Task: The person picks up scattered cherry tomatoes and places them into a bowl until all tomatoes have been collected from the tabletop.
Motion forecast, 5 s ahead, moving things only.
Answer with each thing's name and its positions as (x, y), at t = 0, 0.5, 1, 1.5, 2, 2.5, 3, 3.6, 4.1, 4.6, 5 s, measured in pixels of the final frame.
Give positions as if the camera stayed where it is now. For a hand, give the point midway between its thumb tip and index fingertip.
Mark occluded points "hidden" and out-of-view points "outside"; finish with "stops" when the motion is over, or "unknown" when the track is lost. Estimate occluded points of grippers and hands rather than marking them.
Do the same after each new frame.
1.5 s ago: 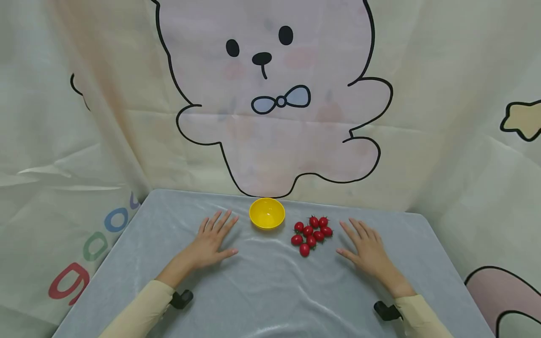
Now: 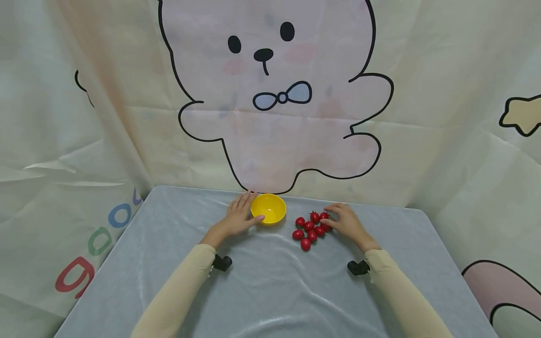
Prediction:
red cherry tomato: (324, 216) (324, 216) (324, 216) (324, 216) (323, 215) (323, 213) (320, 208) (310, 205) (291, 202) (281, 201) (274, 203)
right hand: (327, 216) (329, 217) (327, 218) (326, 218) (326, 218) (327, 215) (324, 211) (313, 207) (294, 203) (282, 203) (276, 204)

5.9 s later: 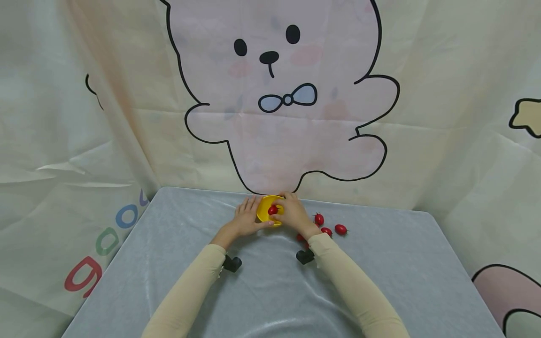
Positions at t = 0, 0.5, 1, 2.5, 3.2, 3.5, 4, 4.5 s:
right hand: (274, 211) (274, 213) (275, 214) (280, 206) (303, 211) (315, 212) (324, 219) (324, 220)

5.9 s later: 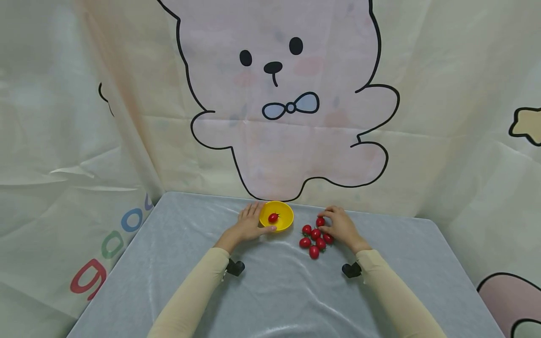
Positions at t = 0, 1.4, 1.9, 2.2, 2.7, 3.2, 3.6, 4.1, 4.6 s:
red cherry tomato: (320, 222) (321, 219) (320, 217) (318, 215) (312, 214) (303, 211) (295, 208) (286, 211) (283, 215)
right hand: (323, 223) (324, 221) (323, 220) (320, 217) (314, 216) (304, 213) (296, 211) (288, 214) (284, 217)

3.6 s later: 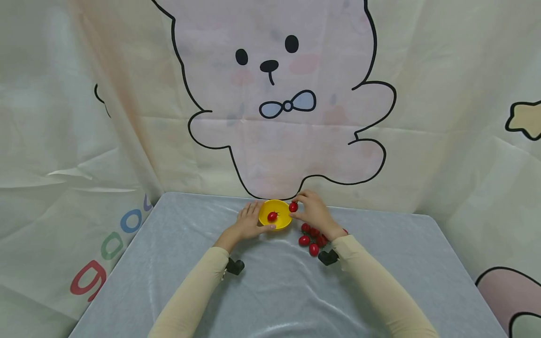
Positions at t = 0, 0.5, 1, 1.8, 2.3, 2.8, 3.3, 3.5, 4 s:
red cherry tomato: (293, 207) (284, 209) (282, 213) (281, 215) (278, 221) stops
right hand: (294, 209) (286, 212) (283, 216) (282, 218) (282, 219) (283, 211) (285, 211) stops

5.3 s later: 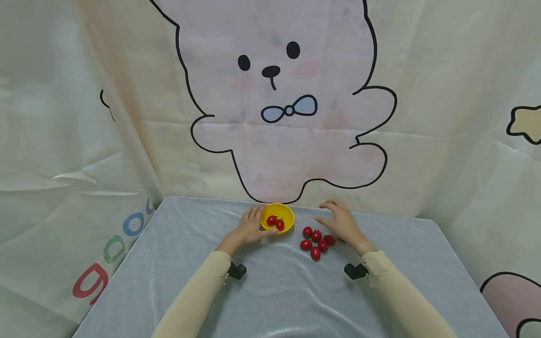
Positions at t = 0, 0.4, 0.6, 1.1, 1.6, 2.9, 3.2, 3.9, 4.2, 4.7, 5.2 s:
red cherry tomato: (343, 237) (343, 237) (343, 237) (343, 237) (344, 236) (346, 227) (344, 227) (338, 224) (333, 220) (322, 218) (313, 217)
right hand: (322, 214) (334, 221) (340, 226) (346, 235) (348, 241) (350, 231) (348, 231) (342, 227) (336, 222) (325, 220) (316, 219)

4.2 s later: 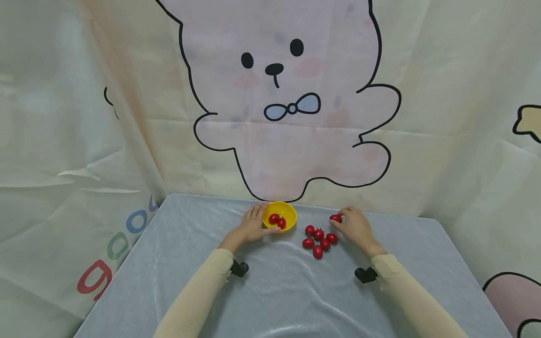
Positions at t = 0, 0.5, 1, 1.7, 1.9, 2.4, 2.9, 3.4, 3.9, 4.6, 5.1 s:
red cherry tomato: (336, 219) (325, 217) (316, 215) (307, 212) (302, 210) (292, 207) (286, 208) (282, 212) (280, 214) stops
right hand: (339, 221) (328, 218) (318, 217) (309, 214) (305, 212) (294, 209) (287, 210) (283, 212) (280, 215) stops

